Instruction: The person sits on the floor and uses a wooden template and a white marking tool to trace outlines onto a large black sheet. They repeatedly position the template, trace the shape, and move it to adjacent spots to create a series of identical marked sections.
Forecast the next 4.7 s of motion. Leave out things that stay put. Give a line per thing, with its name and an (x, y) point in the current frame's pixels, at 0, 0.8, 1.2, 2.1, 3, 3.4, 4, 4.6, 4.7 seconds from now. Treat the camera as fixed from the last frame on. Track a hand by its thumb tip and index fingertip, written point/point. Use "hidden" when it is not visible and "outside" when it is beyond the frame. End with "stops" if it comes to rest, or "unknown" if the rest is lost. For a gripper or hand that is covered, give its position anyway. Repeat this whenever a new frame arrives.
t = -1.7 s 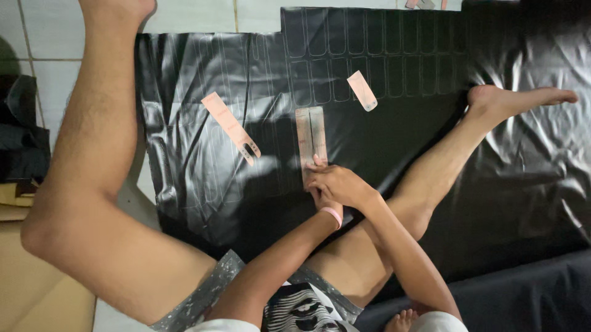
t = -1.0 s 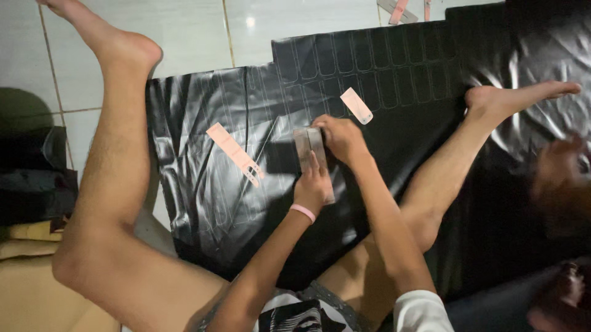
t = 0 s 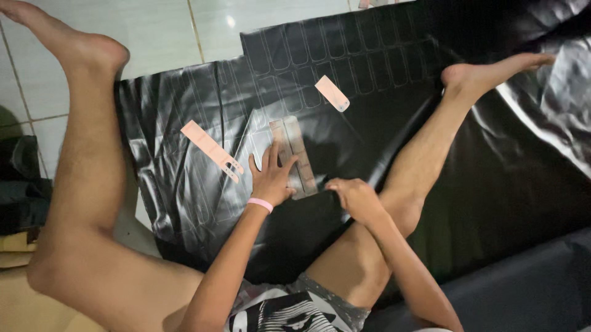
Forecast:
long rectangular slotted template: (294, 158) (286, 155) (284, 141) (291, 150) (284, 168) (283, 169) (272, 173) stops
thin white marking tool: (323, 192) hidden hidden hidden (346, 182) (344, 182) (336, 183) stops
short pink rounded template: (331, 93) (331, 93) (331, 93) (331, 93) (331, 93) (214, 67) (195, 75) stops
left hand: (293, 194)/(293, 156) (290, 190)/(270, 149) (246, 201)/(233, 170) (71, 58)/(97, 102) (279, 161)/(274, 140) (246, 126)/(235, 102) (263, 207)/(252, 166) stops
right hand: (335, 193)/(323, 186) (314, 149)/(309, 152) (289, 165)/(309, 137) (291, 174)/(308, 154) (299, 209)/(302, 167) (299, 213)/(301, 172) (291, 214)/(289, 177) stops

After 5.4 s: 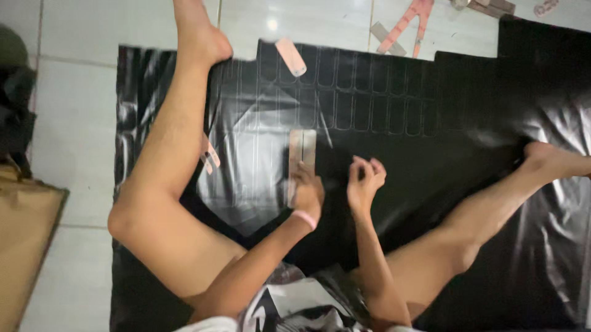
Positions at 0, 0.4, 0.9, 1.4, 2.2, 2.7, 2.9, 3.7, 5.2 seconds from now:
long rectangular slotted template: (302, 166) (301, 161) (299, 167) (289, 165) (293, 165) (297, 166) (317, 173) (316, 169) (317, 166)
left hand: (300, 188)/(305, 165) (314, 189)/(315, 166) (307, 183)/(311, 166) (281, 185)/(297, 162) (284, 201)/(286, 150) (292, 204)/(296, 156) (304, 206)/(314, 167) (307, 203)/(316, 168) (331, 200)/(326, 185)
right hand: (336, 171)/(348, 157) (301, 200)/(288, 198) (300, 127)/(295, 124) (319, 147)/(308, 141) (324, 187)/(313, 177) (327, 201)/(321, 198) (349, 184)/(345, 183) (338, 192)/(341, 179) (317, 200)/(312, 198)

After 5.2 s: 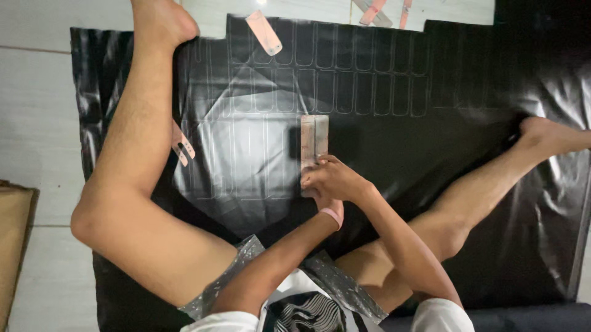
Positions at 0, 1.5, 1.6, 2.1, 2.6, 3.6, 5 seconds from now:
long rectangular slotted template: (315, 153) (325, 161) (326, 164) (327, 166) (343, 169) (341, 163) (336, 163)
thin white marking tool: hidden (325, 210) (330, 208) (346, 190) (361, 171) (366, 169) hidden
left hand: (330, 187)/(325, 172) (317, 196)/(328, 163) (319, 198)/(328, 161) (321, 204)/(315, 152) (336, 203)/(343, 167) (336, 200)/(341, 164) (351, 191)/(350, 181)
right hand: (314, 191)/(309, 189) (341, 215)/(332, 209) (347, 214)/(338, 207) (339, 190)/(331, 183) (384, 177)/(375, 174) (391, 176)/(378, 172) (349, 149)/(342, 137)

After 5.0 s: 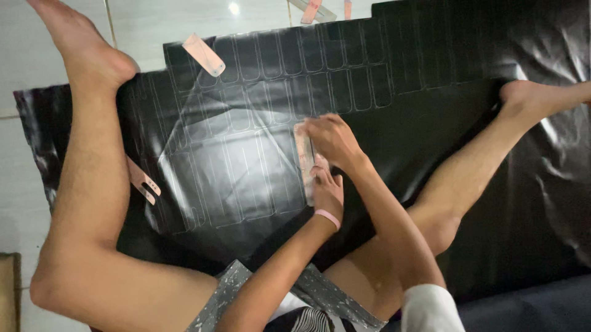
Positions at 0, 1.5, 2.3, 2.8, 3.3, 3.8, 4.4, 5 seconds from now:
long rectangular slotted template: (310, 163) (312, 169) (330, 172) (329, 166) (327, 164) (328, 160) (330, 170) (341, 167)
thin white marking tool: hidden hidden hidden (387, 187) hidden hidden hidden (358, 148)
left hand: (329, 190)/(327, 179) (310, 207)/(299, 156) (320, 201)/(311, 155) (319, 191)/(315, 154) (318, 190)/(314, 153) (342, 188)/(340, 169) (350, 190)/(342, 171) (340, 184)/(346, 168)
right hand: (312, 149)/(302, 138) (332, 167)/(321, 160) (338, 207)/(349, 170) (338, 204)/(343, 170) (337, 203)/(341, 168) (356, 167)/(356, 161) (338, 147)/(326, 141) (374, 151)/(364, 141)

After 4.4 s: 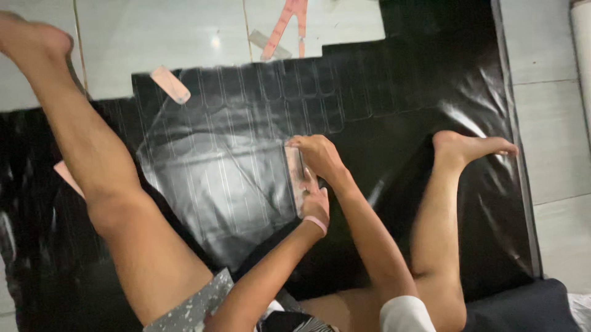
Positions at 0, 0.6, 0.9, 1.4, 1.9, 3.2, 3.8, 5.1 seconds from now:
long rectangular slotted template: (300, 177) (308, 173) (306, 172) (308, 172) (312, 176) (337, 166) (336, 165) (334, 175)
thin white marking tool: hidden (321, 152) (317, 140) (312, 213) hidden hidden hidden hidden
left hand: (319, 196)/(312, 178) (307, 189)/(313, 174) (301, 201)/(310, 174) (305, 203)/(312, 174) (309, 207)/(301, 162) (336, 199)/(339, 166) (335, 197)/(339, 165) (357, 189)/(351, 179)
right hand: (303, 152)/(292, 147) (335, 156)/(325, 146) (326, 153)/(320, 143) (330, 226)/(319, 217) (327, 173)/(319, 161) (347, 204)/(352, 175) (347, 203)/(352, 175) (346, 144)/(334, 139)

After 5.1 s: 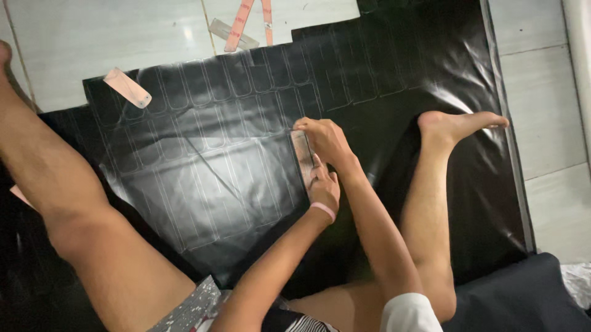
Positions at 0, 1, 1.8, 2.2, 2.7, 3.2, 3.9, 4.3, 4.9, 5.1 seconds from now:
long rectangular slotted template: (308, 166) (318, 161) (322, 159) (344, 160) (339, 155) (336, 154) (337, 152) (333, 150) (334, 155) (339, 158)
thin white marking tool: hidden (329, 203) hidden hidden (396, 176) (394, 175) hidden hidden (328, 116) (348, 118)
left hand: (332, 179)/(326, 169) (319, 194)/(325, 168) (324, 194)/(310, 151) (342, 192)/(332, 149) (336, 185)/(326, 147) (335, 185)/(324, 147) (337, 178)/(335, 152) (339, 191)/(346, 172) (352, 172)/(345, 158) (351, 167)/(347, 154)
right hand: (312, 134)/(300, 129) (347, 212)/(334, 205) (360, 194)/(352, 188) (356, 193)/(366, 159) (350, 193)/(355, 158) (349, 191)/(352, 158) (357, 170)/(365, 147) (345, 192)/(342, 190) (341, 123)/(332, 118) (359, 120)/(349, 115)

